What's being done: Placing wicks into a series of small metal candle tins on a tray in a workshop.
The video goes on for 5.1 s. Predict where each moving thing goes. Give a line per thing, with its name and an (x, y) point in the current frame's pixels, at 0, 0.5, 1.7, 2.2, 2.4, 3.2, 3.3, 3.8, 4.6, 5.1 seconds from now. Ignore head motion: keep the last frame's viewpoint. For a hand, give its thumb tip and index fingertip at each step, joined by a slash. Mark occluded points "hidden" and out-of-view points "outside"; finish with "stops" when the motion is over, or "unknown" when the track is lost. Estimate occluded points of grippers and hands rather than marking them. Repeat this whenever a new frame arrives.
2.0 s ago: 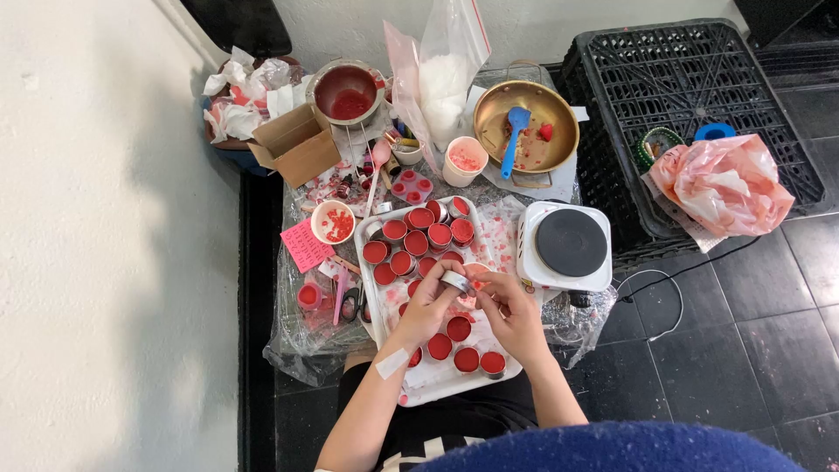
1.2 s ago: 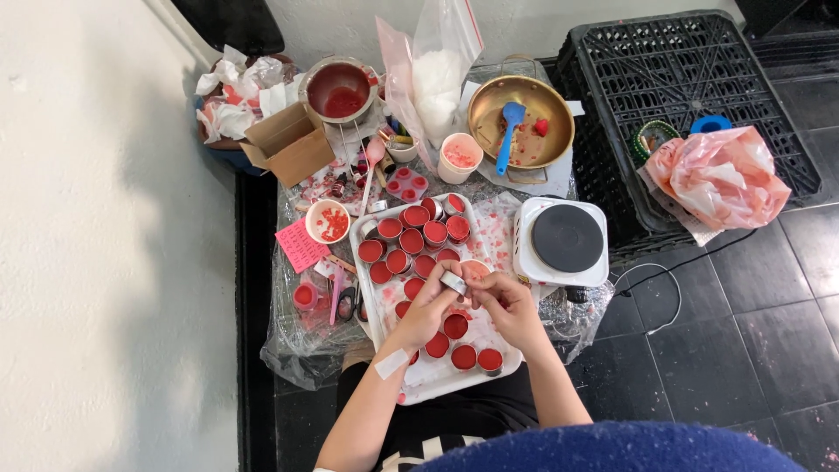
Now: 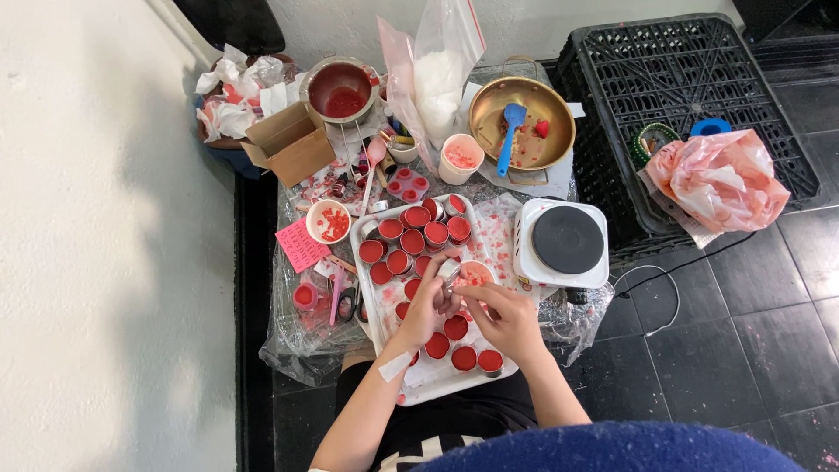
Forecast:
small metal tin of red wax: (448, 270) (455, 275) (446, 280) (443, 277) (441, 278) (451, 285) (451, 286) (454, 295) (450, 275) (462, 278)
thin scraping stick: (454, 287) (466, 286) (465, 275) (479, 284) (482, 273) (462, 273) (464, 277) (459, 284) (472, 277) (473, 283)
left hand: (438, 278)/(457, 254) (458, 284)/(463, 261) (451, 296)/(452, 266) (441, 278)/(453, 264) (423, 268)/(445, 255) (439, 278)/(462, 274) (440, 278)/(463, 276) (444, 277)/(464, 296) (449, 277)/(459, 267) (469, 294)/(460, 265)
right hand: (469, 301)/(461, 289) (481, 292)/(472, 285) (490, 294)/(473, 275) (477, 294)/(492, 292) (490, 280)/(484, 265) (480, 287)/(471, 275) (481, 288)/(473, 276) (475, 293)/(465, 280) (480, 290)/(481, 277) (475, 288)/(475, 280)

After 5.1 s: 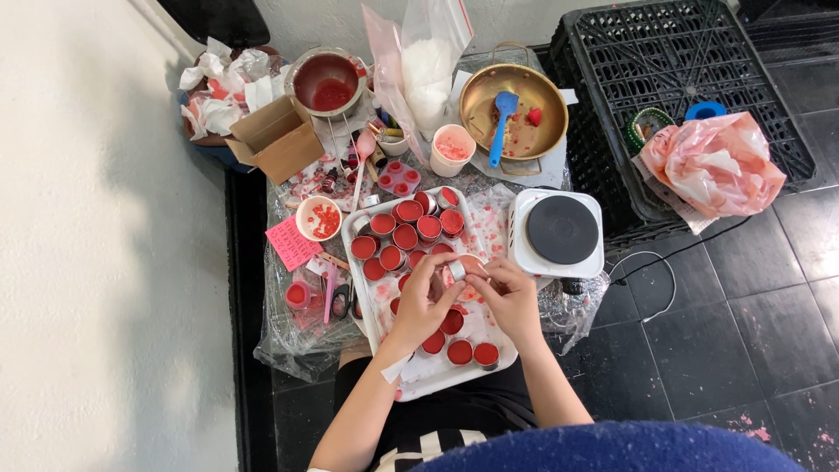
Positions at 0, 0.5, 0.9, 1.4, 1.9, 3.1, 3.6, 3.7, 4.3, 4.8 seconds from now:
thin scraping stick: (468, 275) (468, 267) (465, 263) (453, 261) (455, 273) (467, 278) (462, 275) (461, 290) (464, 277) (466, 276)
left hand: (464, 286)/(454, 258) (428, 267)/(442, 242) (423, 264)/(447, 252) (428, 268)/(453, 258) (432, 271)/(461, 272) (462, 289)/(448, 255) (454, 282)/(445, 250) (450, 281)/(446, 252) (456, 284)/(450, 251) (458, 284)/(450, 252)
right hand: (470, 280)/(470, 272) (474, 276)/(475, 270) (477, 277)/(470, 260) (467, 275)/(462, 264) (465, 281)/(460, 274) (472, 283)/(475, 275) (467, 293)/(466, 277) (465, 295)/(479, 295) (471, 286)/(472, 276) (473, 285)/(475, 272)

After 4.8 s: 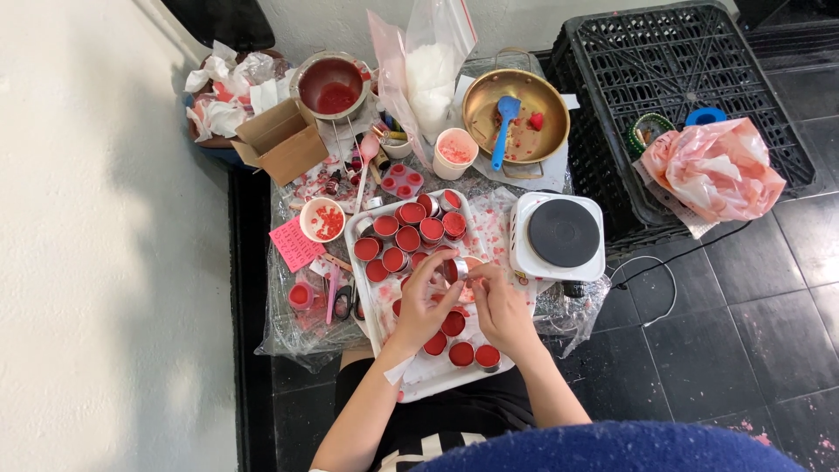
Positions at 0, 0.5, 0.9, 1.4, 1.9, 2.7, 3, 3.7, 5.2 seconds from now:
left hand: (460, 285)/(452, 253) (456, 285)/(450, 253) (451, 284)/(448, 255) (449, 279)/(444, 252) (457, 283)/(447, 252) (459, 292)/(457, 262) (459, 293)/(459, 269) (456, 286)/(441, 257) (454, 283)/(448, 251)
right hand: (475, 286)/(477, 273) (472, 288)/(472, 283) (466, 287)/(463, 282) (490, 278)/(479, 259) (481, 283)/(475, 271) (470, 295)/(469, 286) (470, 295)/(468, 287) (488, 280)/(486, 271) (487, 281)/(489, 275)

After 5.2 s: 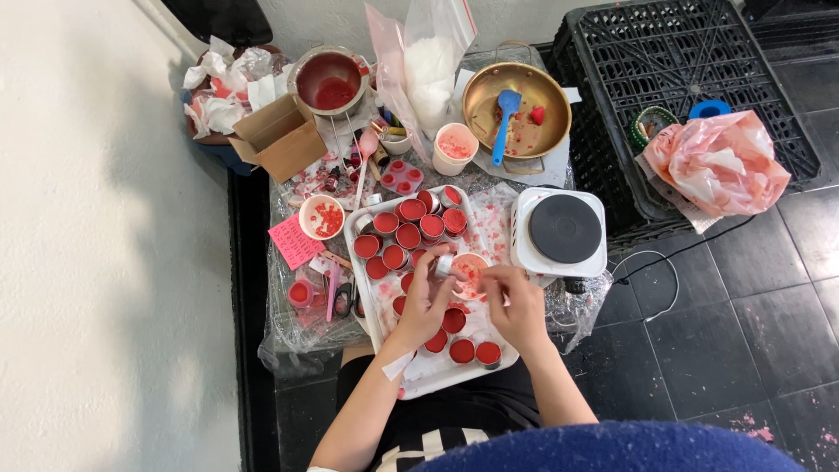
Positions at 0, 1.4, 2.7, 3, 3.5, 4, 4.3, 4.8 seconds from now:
small metal tin of red wax: (443, 266) (446, 276) (444, 280) (442, 278) (440, 271) (443, 276) (452, 281) (443, 273)
thin scraping stick: (477, 274) (457, 279) (456, 283) (466, 272) (483, 278) (474, 268) (478, 274) (467, 269)
left hand: (454, 281)/(447, 250) (454, 285)/(457, 265) (457, 291)/(439, 259) (451, 295)/(431, 251) (451, 286)/(445, 254) (460, 292)/(443, 262) (470, 294)/(452, 265) (459, 284)/(448, 255)
right hand: (487, 279)/(489, 273) (464, 286)/(459, 278) (466, 291)/(462, 282) (476, 283)/(474, 274) (474, 277)/(484, 281) (472, 275)/(473, 265) (466, 287)/(466, 280) (471, 278)/(470, 266)

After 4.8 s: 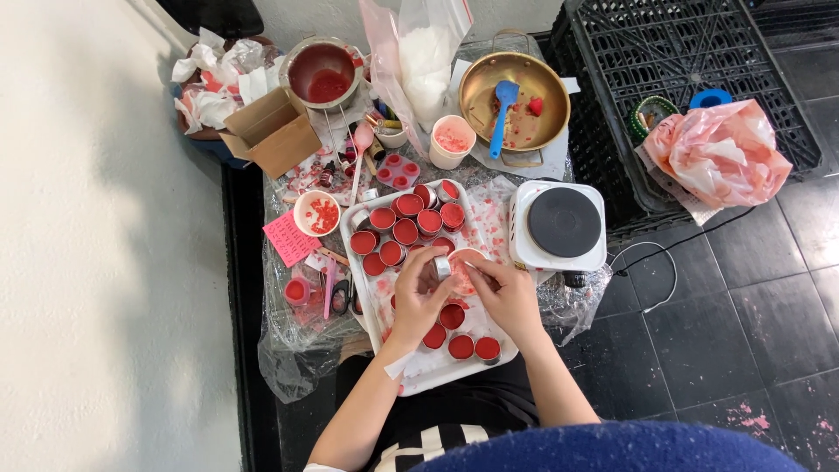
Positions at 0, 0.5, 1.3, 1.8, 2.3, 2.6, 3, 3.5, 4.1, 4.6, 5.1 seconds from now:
small metal tin of red wax: (440, 267) (443, 260) (447, 270) (444, 274) (448, 269) (450, 268) (457, 273) (469, 288) (412, 324) stops
small metal tin of red wax: (393, 303) (393, 303) (393, 303) (393, 303) (393, 303) (393, 303) (393, 303) (393, 303) (401, 304) (406, 305) (418, 292)
thin scraping stick: (465, 264) (459, 260) (460, 275) (456, 278) (466, 267) (468, 263) (483, 261) (479, 263) (476, 266) (468, 263) (470, 262)
left hand: (457, 279)/(446, 250) (455, 275)/(445, 242) (451, 281)/(450, 256) (451, 282)/(453, 260) (461, 284)/(444, 247) (461, 285)/(443, 247) (466, 290)/(452, 262) (471, 307)/(475, 281) (422, 346)/(415, 307) (399, 316)/(401, 306) (406, 293)/(411, 292)
right hand: (470, 273)/(468, 260) (472, 274)/(465, 258) (465, 282)/(462, 271) (460, 283)/(459, 273) (473, 270)/(474, 263) (472, 269)/(474, 262) (481, 261)/(486, 258) (476, 268)/(477, 259) (470, 272)/(475, 263) (476, 272)/(473, 263) (470, 275)/(467, 255)

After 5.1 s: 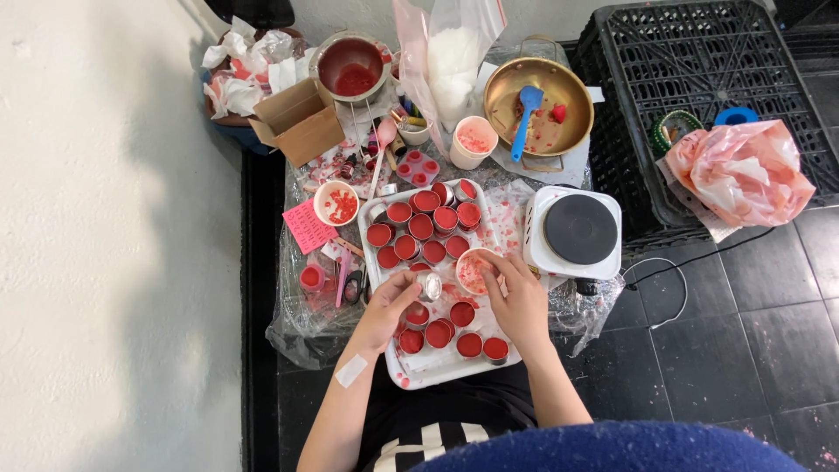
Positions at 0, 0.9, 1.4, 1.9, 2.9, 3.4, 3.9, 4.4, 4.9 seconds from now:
small metal tin of red wax: (430, 286) (453, 263) (453, 268) (467, 278) (466, 270) (467, 271) stops
thin scraping stick: (484, 260) (471, 269) (470, 271) (477, 269) (481, 271) (478, 273) (480, 273) (479, 282) (483, 273)
left hand: (418, 286)/(423, 285) (462, 280)/(448, 254) (464, 282)/(448, 261) (473, 292)/(463, 270) (473, 286)/(463, 257) (474, 285)/(461, 261) (474, 288)/(461, 266) stops
right hand: (483, 272)/(481, 253) (479, 277)/(476, 265) (481, 280)/(477, 270) (484, 277)/(478, 265) (490, 278)/(486, 270) (482, 281)/(482, 268) (485, 280)/(483, 267) (484, 289)/(485, 282) (491, 281)/(487, 273)

